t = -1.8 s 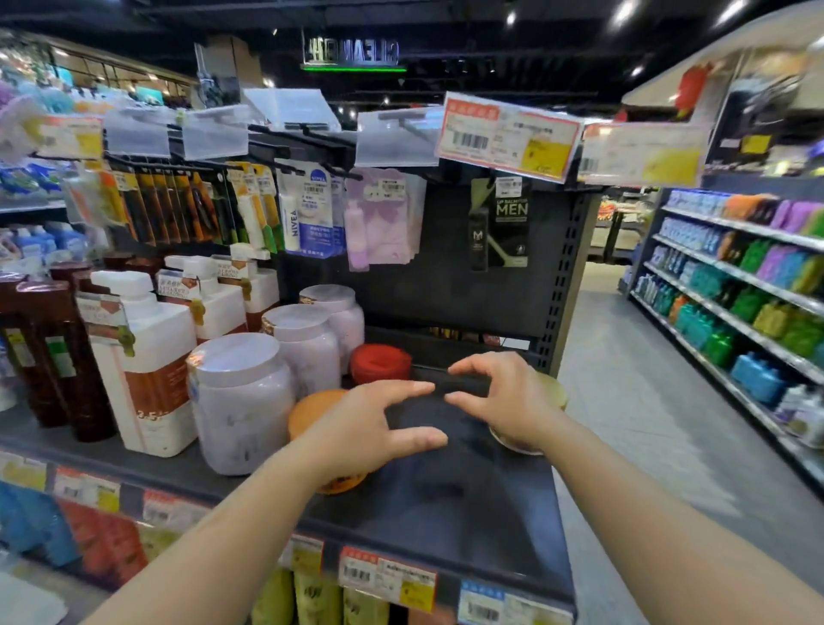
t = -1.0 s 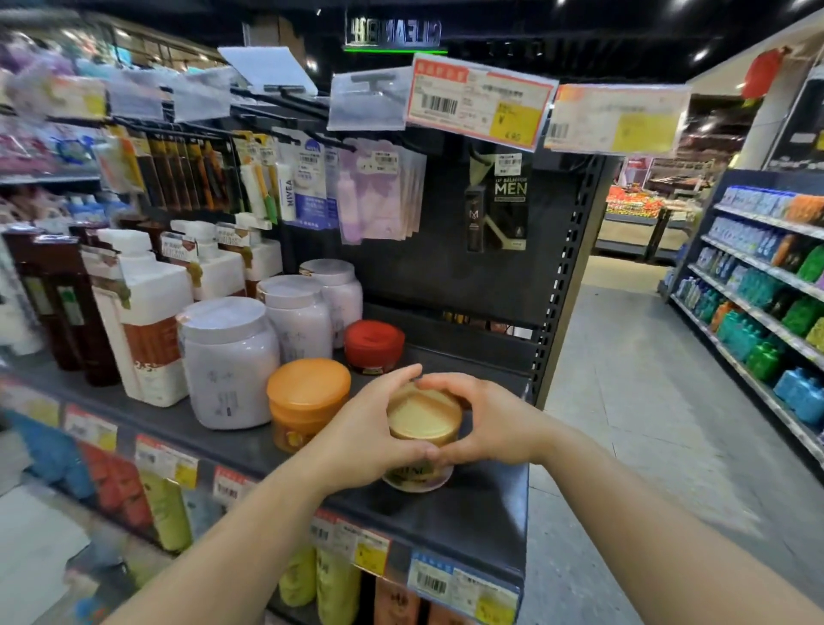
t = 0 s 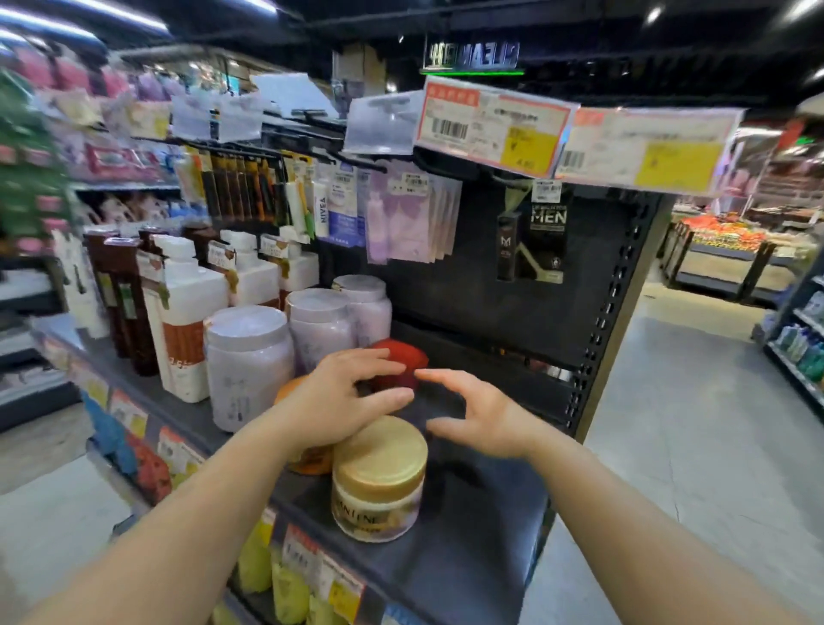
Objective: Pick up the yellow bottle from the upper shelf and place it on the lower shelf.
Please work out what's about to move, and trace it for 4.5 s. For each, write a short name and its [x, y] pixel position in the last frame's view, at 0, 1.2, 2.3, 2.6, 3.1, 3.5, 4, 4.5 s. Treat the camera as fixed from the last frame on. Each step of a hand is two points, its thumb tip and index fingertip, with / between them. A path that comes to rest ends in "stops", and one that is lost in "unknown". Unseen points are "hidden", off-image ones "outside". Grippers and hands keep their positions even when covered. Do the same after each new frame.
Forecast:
gold-lidded Pantene jar: [379, 477] [379, 477] [381, 480] [380, 479] [380, 479] [375, 481] [369, 478] [363, 465]
red VS jar: [398, 365] [418, 384] [450, 564] [451, 553] [464, 578] [418, 554] [333, 548] [333, 548]
orange jar: [304, 428] [304, 428] [304, 428] [304, 428] [304, 428] [304, 428] [296, 432] [284, 437]
left hand: [409, 394]/[410, 361] [415, 408]/[377, 347] [409, 482]/[407, 415] [407, 487]/[407, 416] [409, 484]/[407, 416] [392, 475]/[405, 414] [347, 414]/[371, 393] [347, 438]/[381, 394]
right hand: [428, 425]/[416, 369] [416, 416]/[407, 364] [426, 567]/[491, 461] [439, 554]/[479, 456] [452, 567]/[482, 455] [438, 547]/[469, 449] [351, 464]/[425, 427] [364, 432]/[432, 407]

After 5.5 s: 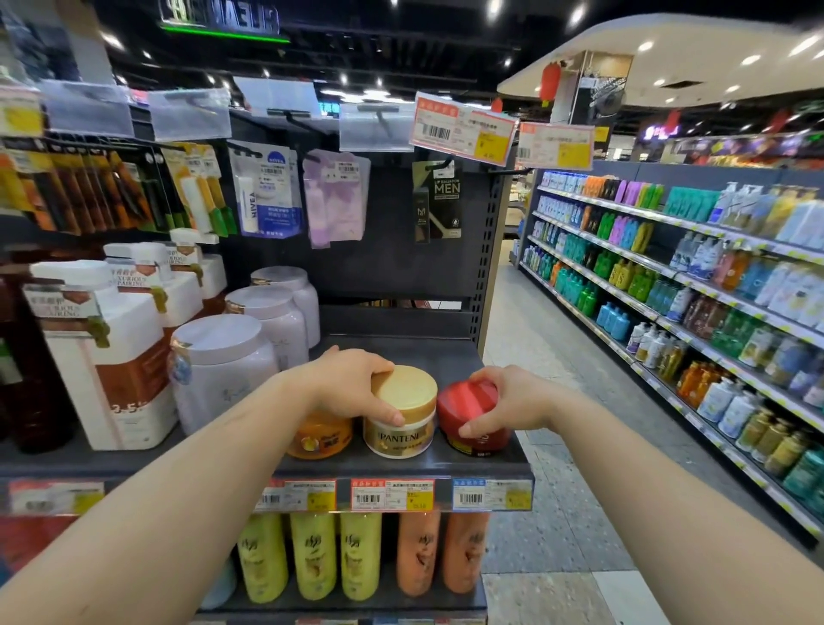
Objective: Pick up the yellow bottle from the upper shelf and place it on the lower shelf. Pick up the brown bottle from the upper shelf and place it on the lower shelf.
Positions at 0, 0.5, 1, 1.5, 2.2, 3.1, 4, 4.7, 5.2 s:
large lavender jar: [223, 370] [223, 370] [223, 370] [223, 370] [223, 387] stops
left hand: [406, 414]/[397, 358] [360, 420]/[363, 348] [348, 416]/[343, 354] [185, 446]/[154, 380] [191, 461]/[170, 382] [113, 427]/[105, 397] outside/[111, 619] outside outside/[322, 570]
right hand: [457, 431]/[469, 375] [388, 418]/[402, 351] [353, 414]/[369, 345] [211, 365]/[242, 302] [178, 376]/[222, 314] [208, 413]/[250, 344] outside/[339, 604] outside outside/[400, 582]

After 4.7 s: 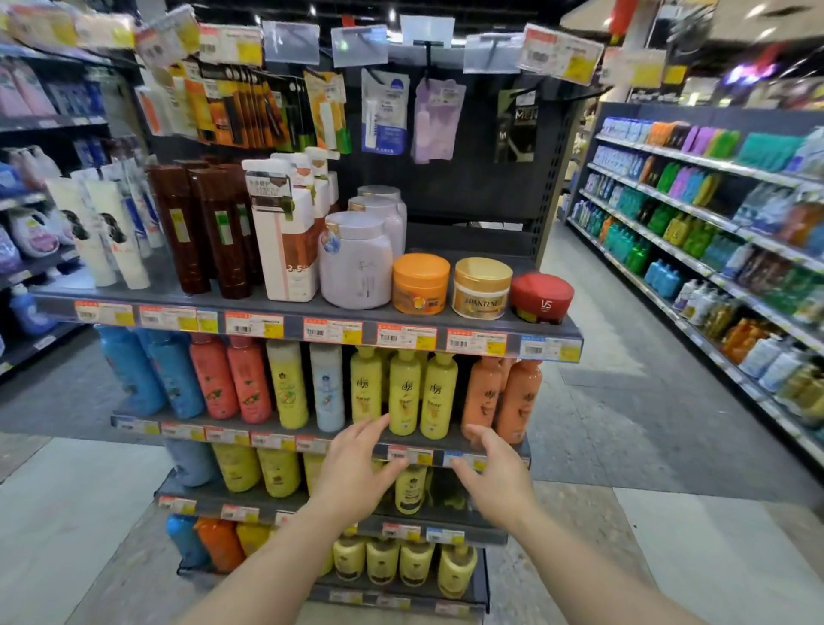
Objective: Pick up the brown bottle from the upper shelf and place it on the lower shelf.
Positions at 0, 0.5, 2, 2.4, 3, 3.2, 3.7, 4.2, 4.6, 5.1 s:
left hand: [405, 452]/[386, 407] [428, 438]/[412, 406] [398, 432]/[405, 404] [357, 421]/[354, 406] [335, 422]/[333, 415] [323, 420]/[324, 405] [283, 424]/[280, 412] [286, 424]/[293, 395] [255, 423]/[261, 406] [141, 417]/[141, 406]
right hand: [451, 456]/[464, 422] [455, 440]/[470, 417] [394, 437]/[418, 402] [366, 441]/[384, 403] [354, 434]/[367, 403] [327, 435]/[345, 397] [308, 437]/[318, 406] [287, 436]/[298, 394] [249, 442]/[273, 407] [146, 431]/[179, 399]

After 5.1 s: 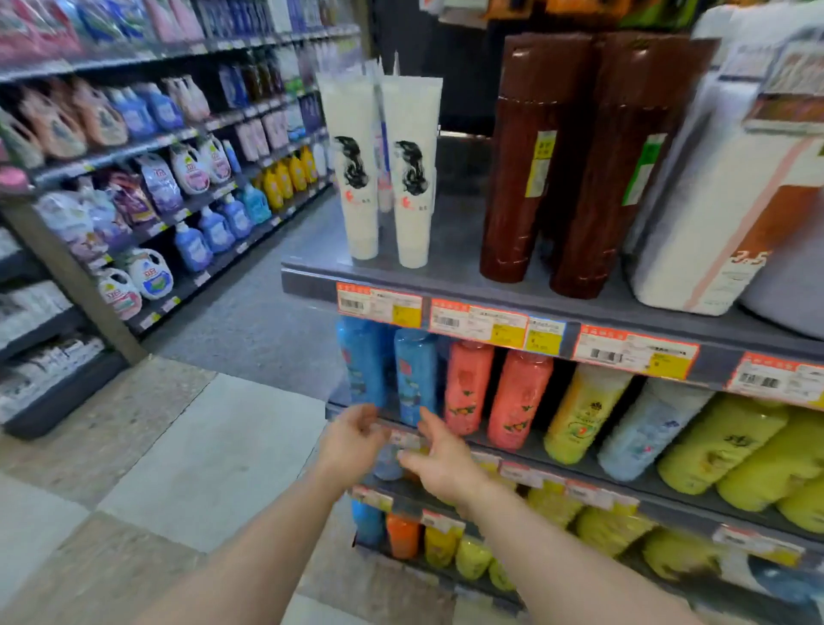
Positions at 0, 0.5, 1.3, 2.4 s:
left hand: [384, 433]/[376, 414] [364, 407]/[357, 375] [368, 392]/[363, 367] [371, 394]/[362, 370]
right hand: [398, 457]/[419, 410] [397, 428]/[438, 393] [393, 429]/[434, 399] [393, 422]/[432, 390]

